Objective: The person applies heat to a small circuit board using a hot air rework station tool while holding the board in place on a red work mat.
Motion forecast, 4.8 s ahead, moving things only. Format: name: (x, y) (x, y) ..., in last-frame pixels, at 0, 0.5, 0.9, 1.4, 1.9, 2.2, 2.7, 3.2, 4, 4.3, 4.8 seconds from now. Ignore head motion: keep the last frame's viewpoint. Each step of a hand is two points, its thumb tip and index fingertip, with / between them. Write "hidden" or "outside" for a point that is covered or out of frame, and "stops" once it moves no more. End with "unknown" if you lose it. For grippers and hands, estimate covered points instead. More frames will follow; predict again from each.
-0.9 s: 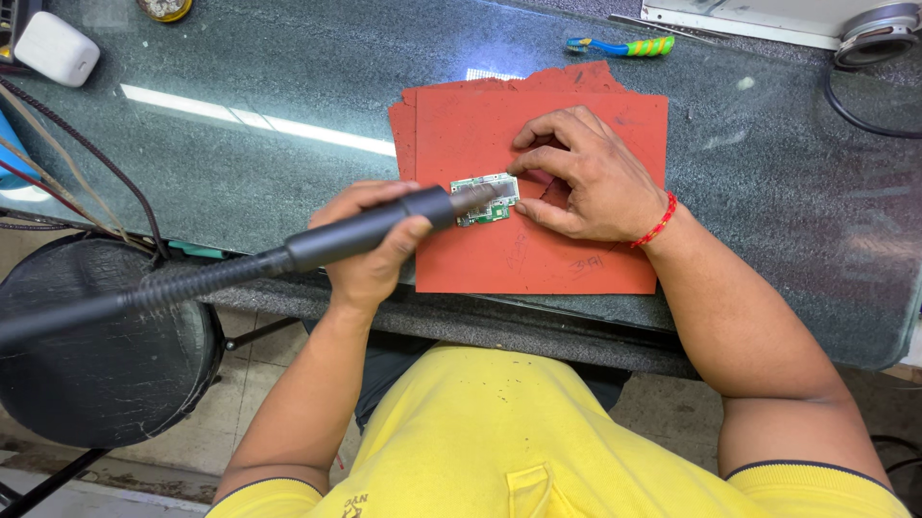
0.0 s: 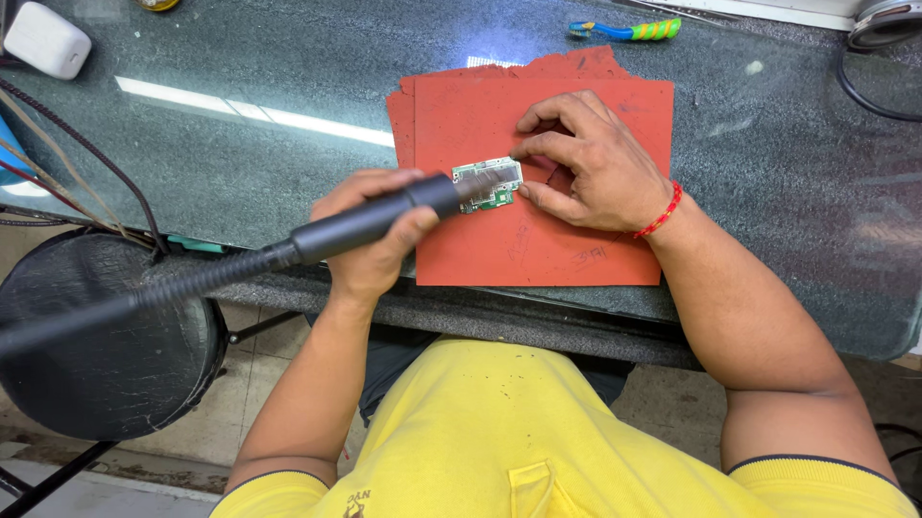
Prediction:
black hot air gun handpiece: (375, 219) (368, 214) (370, 237) (378, 231) (370, 218) (372, 226) (370, 214) (365, 205) (378, 215) (374, 224) (365, 206)
left hand: (434, 218)/(413, 184) (429, 210)/(406, 181) (429, 226)/(409, 194) (434, 228)/(411, 191) (424, 214)/(402, 183) (423, 222)/(407, 189) (422, 209)/(402, 178) (417, 201)/(398, 172) (433, 220)/(410, 178) (429, 230)/(412, 185) (417, 208)/(400, 174)

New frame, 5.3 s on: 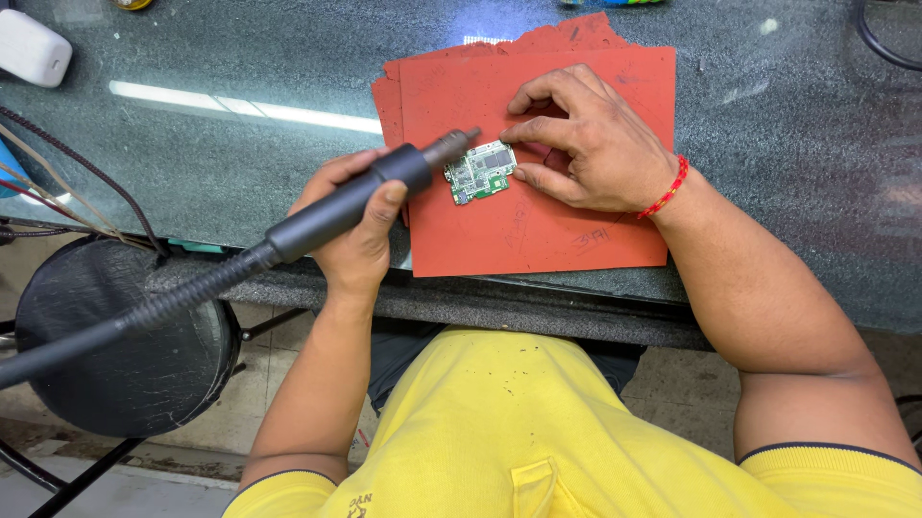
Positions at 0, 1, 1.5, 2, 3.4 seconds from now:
black hot air gun handpiece: (349, 203) (351, 208) (361, 214) (366, 220) (357, 210)
left hand: (410, 197)/(387, 164) (407, 203)/(387, 171) (417, 207)/(397, 173) (424, 213)/(403, 177) (415, 211)/(394, 178)

